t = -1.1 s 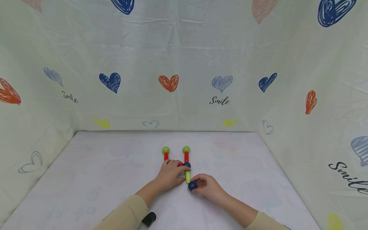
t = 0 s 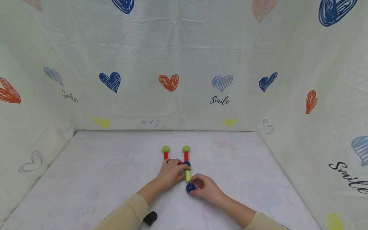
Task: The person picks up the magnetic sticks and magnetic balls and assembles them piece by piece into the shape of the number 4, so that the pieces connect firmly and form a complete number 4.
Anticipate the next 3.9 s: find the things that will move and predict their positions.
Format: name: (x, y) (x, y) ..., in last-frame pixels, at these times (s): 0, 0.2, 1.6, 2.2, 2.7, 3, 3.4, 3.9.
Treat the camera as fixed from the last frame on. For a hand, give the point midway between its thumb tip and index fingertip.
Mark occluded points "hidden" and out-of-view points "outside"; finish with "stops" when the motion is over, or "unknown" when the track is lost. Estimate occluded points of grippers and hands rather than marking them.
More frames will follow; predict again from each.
left hand: (186, 176) (186, 176) (177, 170) (181, 168) stops

